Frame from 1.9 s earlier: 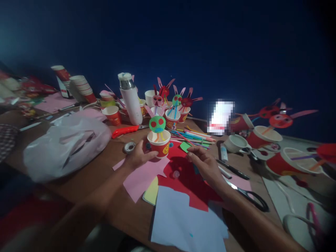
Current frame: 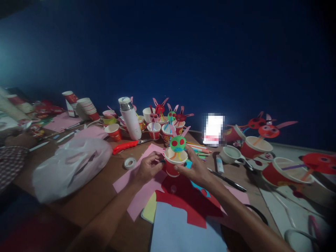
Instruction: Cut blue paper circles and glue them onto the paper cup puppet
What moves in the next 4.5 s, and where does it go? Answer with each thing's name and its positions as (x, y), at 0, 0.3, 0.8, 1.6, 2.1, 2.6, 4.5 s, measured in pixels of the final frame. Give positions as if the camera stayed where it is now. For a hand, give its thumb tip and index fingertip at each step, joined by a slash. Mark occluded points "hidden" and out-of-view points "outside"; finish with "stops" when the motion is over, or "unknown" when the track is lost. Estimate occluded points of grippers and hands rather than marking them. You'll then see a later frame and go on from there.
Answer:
red paper cup with green bunny puppet: (175, 160) (175, 162) (175, 161) (195, 139) (196, 130) (192, 130) (191, 132)
right hand: (175, 166)/(179, 144) (175, 167)/(178, 144) (175, 165)/(179, 144) (194, 143)/(202, 127) (195, 134)/(200, 123) (193, 132)/(196, 128) unknown

